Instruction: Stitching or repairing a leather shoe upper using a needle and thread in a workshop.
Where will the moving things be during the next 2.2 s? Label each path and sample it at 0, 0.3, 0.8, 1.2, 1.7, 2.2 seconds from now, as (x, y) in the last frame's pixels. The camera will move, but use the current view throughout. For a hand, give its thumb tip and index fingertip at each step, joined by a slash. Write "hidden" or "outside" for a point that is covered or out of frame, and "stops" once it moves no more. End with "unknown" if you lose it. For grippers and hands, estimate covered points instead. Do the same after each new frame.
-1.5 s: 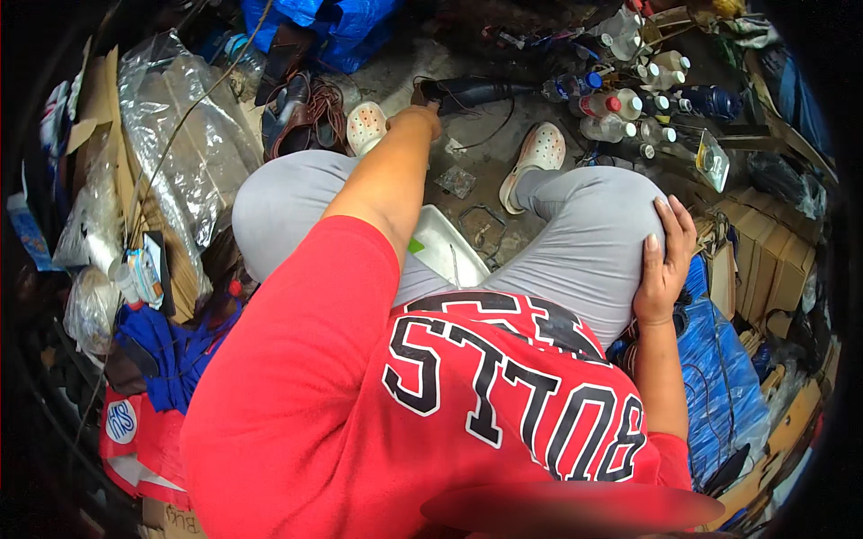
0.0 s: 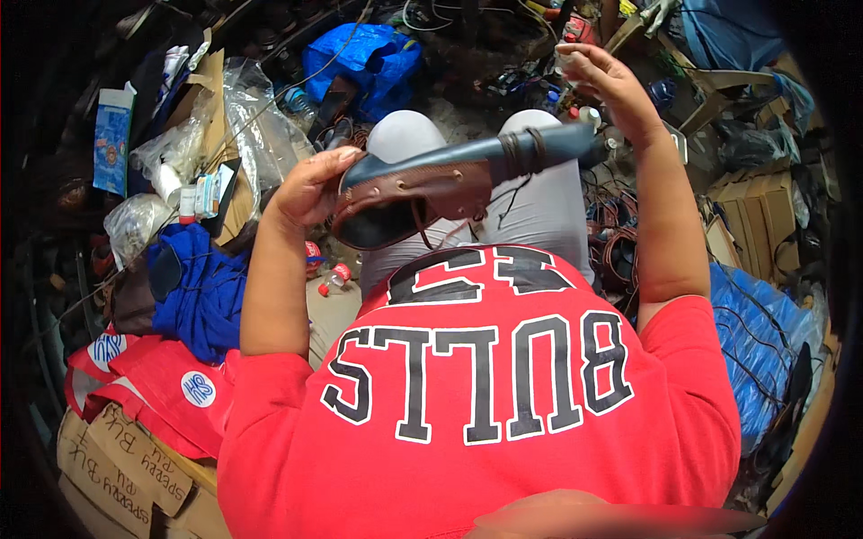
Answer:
brown and navy leather shoe upper with laces: (452, 181) (398, 144) (404, 131) (404, 127) (456, 99) (497, 162)
left hand: (354, 155)/(375, 161) (331, 168)/(350, 165) (395, 185)/(375, 123) (356, 183)/(347, 120) (429, 164)/(411, 104) (476, 209)/(465, 167)
right hand: (578, 58)/(552, 54) (481, 88)/(470, 98) (430, 120)/(437, 134) (566, 76)/(549, 86) (734, 86)/(733, 99) (736, 103)/(713, 69)

